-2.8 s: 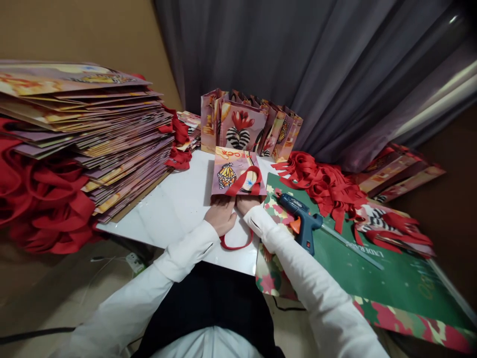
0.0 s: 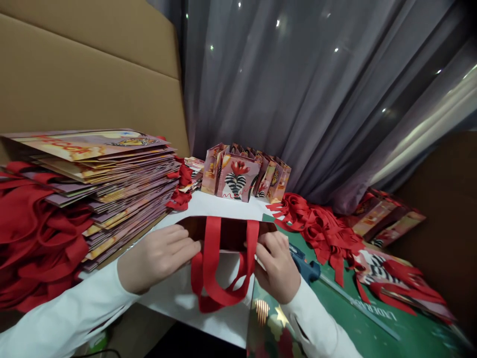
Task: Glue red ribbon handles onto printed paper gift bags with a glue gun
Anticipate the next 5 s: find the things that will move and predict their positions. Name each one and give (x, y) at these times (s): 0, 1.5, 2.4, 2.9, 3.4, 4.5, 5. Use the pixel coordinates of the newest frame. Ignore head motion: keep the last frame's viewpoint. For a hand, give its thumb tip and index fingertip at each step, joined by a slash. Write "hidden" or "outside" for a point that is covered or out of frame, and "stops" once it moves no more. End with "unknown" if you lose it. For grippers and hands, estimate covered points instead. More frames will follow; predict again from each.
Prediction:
printed gift bag with two red handles: (226, 242) (222, 224) (229, 221) (227, 217) (223, 217) (225, 244) (222, 256)
left hand: (191, 247)/(198, 253) (194, 160)/(188, 174) (207, 205)/(213, 219) (212, 232)/(223, 228) (201, 242)/(214, 234) (208, 267)/(221, 266) (184, 267)/(200, 269)
right hand: (255, 252)/(249, 253) (252, 251)/(246, 251) (255, 244)/(253, 248) (254, 239)/(250, 243) (250, 239)/(247, 242) (239, 260)/(232, 260) (257, 268)/(250, 278)

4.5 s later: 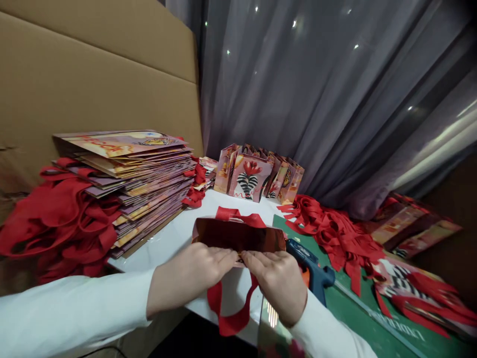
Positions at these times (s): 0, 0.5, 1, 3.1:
printed gift bag with two red handles: (238, 241) (236, 251) (241, 261) (238, 265)
left hand: (222, 261)/(234, 261) (201, 259)/(215, 262) (196, 273)/(212, 280) (198, 258)/(197, 240)
right hand: (252, 257)/(245, 256) (270, 266)/(263, 275) (279, 287)/(263, 280) (275, 279)/(275, 264)

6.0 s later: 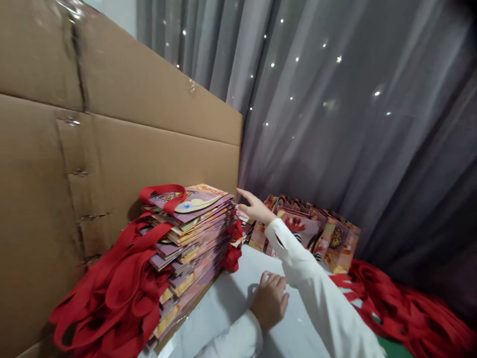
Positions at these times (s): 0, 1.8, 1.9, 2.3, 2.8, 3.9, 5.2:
printed zebra and butterfly gift bag: (296, 231) (283, 267) (284, 265) (285, 255) (285, 256) (293, 261) (295, 263)
left hand: (292, 295)/(289, 286) (287, 307)/(286, 303) (289, 308)/(286, 307) (299, 298)/(288, 293) (302, 296)/(290, 288) (298, 306)/(295, 293) (297, 309)/(297, 298)
right hand: (242, 208)/(237, 192) (347, 296)/(348, 302) (312, 323)/(319, 334) (297, 319)/(296, 325) (301, 315)/(297, 317) (307, 316)/(304, 316) (302, 319)/(302, 324)

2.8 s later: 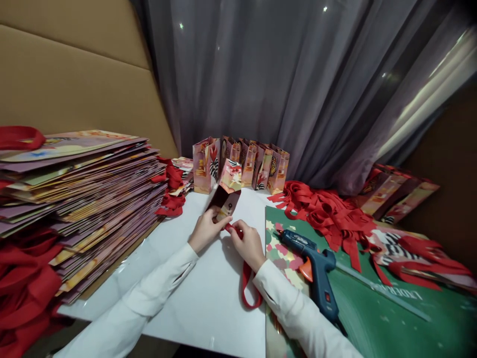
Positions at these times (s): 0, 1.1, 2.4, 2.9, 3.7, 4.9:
printed zebra and butterfly gift bag: (224, 193) (232, 195) (235, 196) (234, 196) (229, 192) (229, 208)
red ribbon strip: (247, 280) (246, 278) (247, 279) (247, 279) (274, 268) (239, 270)
left hand: (231, 216)/(224, 215) (230, 224)/(230, 216) (231, 226)/(232, 220) (232, 226)/(232, 218) (230, 219)/(229, 211) (230, 238)/(228, 234)
right hand: (231, 229)/(230, 232) (237, 228)/(235, 230) (235, 231)/(235, 235) (236, 232)/(235, 241) (317, 316)/(321, 341) (240, 239)/(241, 252)

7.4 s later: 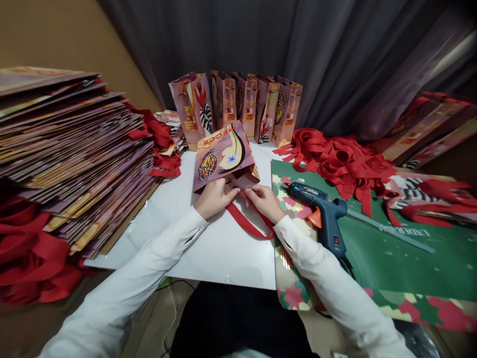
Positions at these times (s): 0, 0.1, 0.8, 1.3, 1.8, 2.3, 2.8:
red ribbon strip: (250, 228) (251, 228) (251, 231) (250, 235) stops
right hand: (245, 189)/(245, 202) (246, 188)/(247, 201) (244, 190)/(244, 195) (247, 187)/(246, 192) (248, 189)/(248, 191) (245, 187)/(247, 183) (251, 186)/(248, 191)

